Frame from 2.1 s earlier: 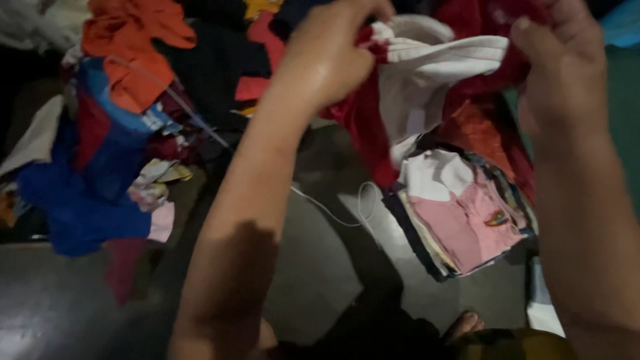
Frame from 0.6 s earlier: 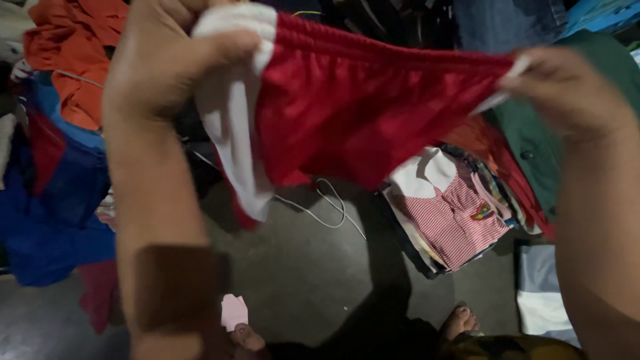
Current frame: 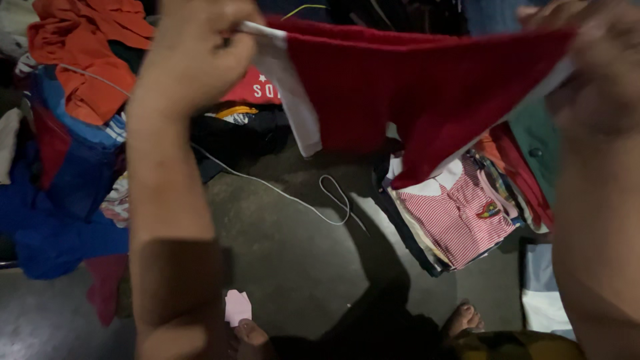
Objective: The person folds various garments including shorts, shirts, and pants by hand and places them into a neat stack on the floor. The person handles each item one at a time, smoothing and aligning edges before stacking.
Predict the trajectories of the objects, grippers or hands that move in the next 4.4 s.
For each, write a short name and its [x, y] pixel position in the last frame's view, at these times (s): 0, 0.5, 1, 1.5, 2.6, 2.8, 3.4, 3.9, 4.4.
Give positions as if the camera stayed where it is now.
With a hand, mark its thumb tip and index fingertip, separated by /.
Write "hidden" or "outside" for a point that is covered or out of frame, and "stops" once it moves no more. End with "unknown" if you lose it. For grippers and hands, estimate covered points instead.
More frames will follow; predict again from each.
red and white shorts: [395, 90] [346, 91] [386, 122] [380, 113] [359, 66] [337, 136] [307, 210] [306, 203] [378, 215]
left hand: [241, 34]/[257, 25] [213, 29]/[223, 26] [345, 68]/[327, 74] [283, 82]/[274, 68] [237, 53]/[213, 31] [244, 208]/[244, 183] [256, 218]/[257, 210] [285, 237]/[277, 232] [409, 228]/[409, 222]
right hand: [544, 66]/[526, 62] [491, 65]/[498, 62] [493, 76]/[484, 55] [487, 77]/[499, 60] [503, 63]/[493, 42] [474, 180]/[441, 159] [354, 183]/[350, 170] [345, 221]/[345, 220] [431, 228]/[377, 240]

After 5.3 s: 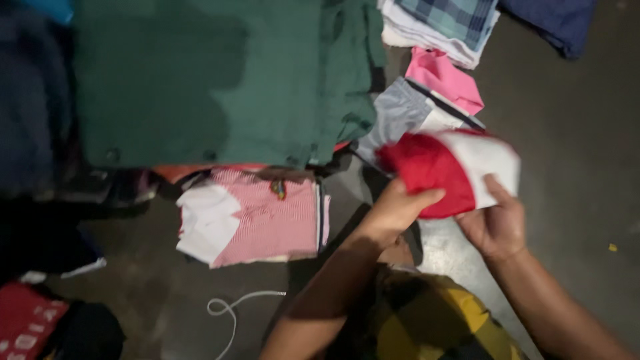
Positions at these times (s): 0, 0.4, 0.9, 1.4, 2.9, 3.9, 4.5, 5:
red and white shorts: [455, 172] [437, 154] [428, 167] [417, 148] [287, 240] stops
left hand: [444, 192]/[444, 171] [369, 153]/[354, 136] [378, 176]/[370, 170] [356, 152]/[359, 143] [288, 52]/[275, 13] [215, 141]/[154, 87] outside outside
right hand: [492, 174]/[464, 159] [434, 197]/[410, 199] [461, 210]/[454, 209] [436, 213]/[427, 203] [289, 66]/[280, 31] unknown

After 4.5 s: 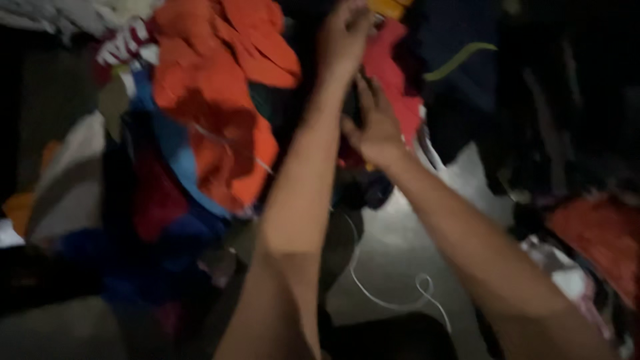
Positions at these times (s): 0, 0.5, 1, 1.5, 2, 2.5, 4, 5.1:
dark overalls with red label: [305, 100] [305, 100] [321, 82] [590, 174] [607, 227] outside outside outside
left hand: [367, 15]/[365, 5] [379, 47]/[382, 33] [397, 35]/[393, 15] [376, 80]/outside [541, 70]/[562, 30] outside [569, 195]/outside [587, 200]/outside
right hand: [344, 124]/[360, 81] [336, 135]/[351, 100] [352, 100]/[356, 83] outside [634, 171]/[587, 150] [551, 214]/[609, 161] outside outside

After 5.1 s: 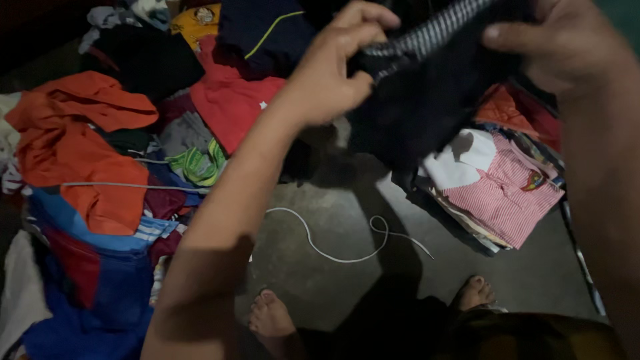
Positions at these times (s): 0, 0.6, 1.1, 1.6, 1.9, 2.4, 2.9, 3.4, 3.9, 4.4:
dark overalls with red label: [425, 90] [439, 99] [426, 98] [463, 88] [380, 156] [396, 158] [417, 167] stops
red striped shirt with white collar: [497, 183] [497, 183] [497, 183] [497, 183] [497, 183] [497, 183] [474, 193] [471, 190] [467, 157] [483, 187]
folded cream shirt: hidden hidden hidden hidden hidden hidden hidden [497, 229] [482, 218] [599, 279]
left hand: [364, 76]/[385, 50] [399, 76]/[389, 66] [392, 106]/[403, 38] [313, 113]/[328, 94] [292, 115]/[299, 100] [408, 183]/[416, 169] [499, 281]/[506, 231] [458, 217]/[463, 206] [434, 160]/[448, 152] [493, 236]/[490, 228]
right hand: [498, 40]/[494, 1] [459, 64]/[461, 24] [442, 111]/[431, 21] [568, 40]/[554, 22] [436, 189]/[421, 194] [523, 234]/[519, 235] [518, 242]/[513, 242] [522, 244]/[523, 239] [510, 240]/[496, 224] [524, 264]/[508, 248]

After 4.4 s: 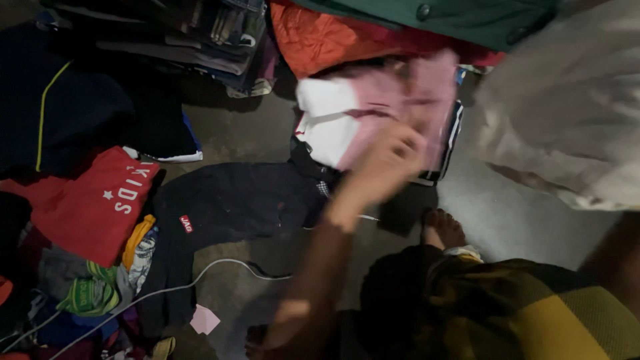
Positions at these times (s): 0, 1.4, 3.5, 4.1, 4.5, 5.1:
dark overalls with red label: [245, 202] [245, 202] [245, 202] [245, 202] [245, 202] [255, 212]
folded cream shirt: [565, 115] [389, 120] hidden [286, 224] [283, 214] [274, 205]
stack of folded clothes: [380, 135] [380, 135] hidden [264, 229] [267, 220] [263, 205]
left hand: [423, 156]/[419, 145] [429, 219]/[429, 209] [389, 200]/[392, 191] [162, 266]/[197, 235] [215, 215]/[162, 201] [215, 199]/[168, 188]
right hand: [480, 148]/[462, 135] [436, 124]/[428, 118] unknown

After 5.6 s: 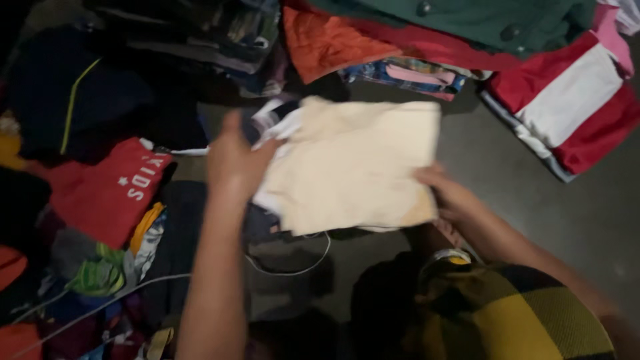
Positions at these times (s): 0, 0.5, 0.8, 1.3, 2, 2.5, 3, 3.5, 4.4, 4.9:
dark overalls with red label: [262, 222] [334, 140] [334, 140] [334, 140] hidden hidden hidden hidden hidden hidden
folded cream shirt: [358, 165] [440, 143] [418, 131] stops
stack of folded clothes: [345, 165] [417, 140] [401, 132] stops
red KIDS shirt: [105, 188] [105, 188] [105, 188] [105, 188] [105, 188] [105, 188] [162, 177] [206, 167] [206, 151] [205, 160]
left hand: [276, 141]/[239, 115] [419, 125]/[412, 100] [434, 152]/[440, 121] [389, 163]/[390, 136] [218, 245]/[212, 238] [124, 243]/[115, 235] [68, 314]/[72, 311] outside [145, 231]/[112, 207] [158, 311]/[52, 239]
right hand: [415, 175]/[402, 163] [488, 162]/[543, 134] [434, 165]/[448, 132] [389, 165]/[388, 136] [209, 254]/[200, 248] [171, 260]/[148, 251] [182, 228]/[172, 215] [194, 162]/[189, 166] [122, 203]/[49, 162] [100, 232]/[24, 201]

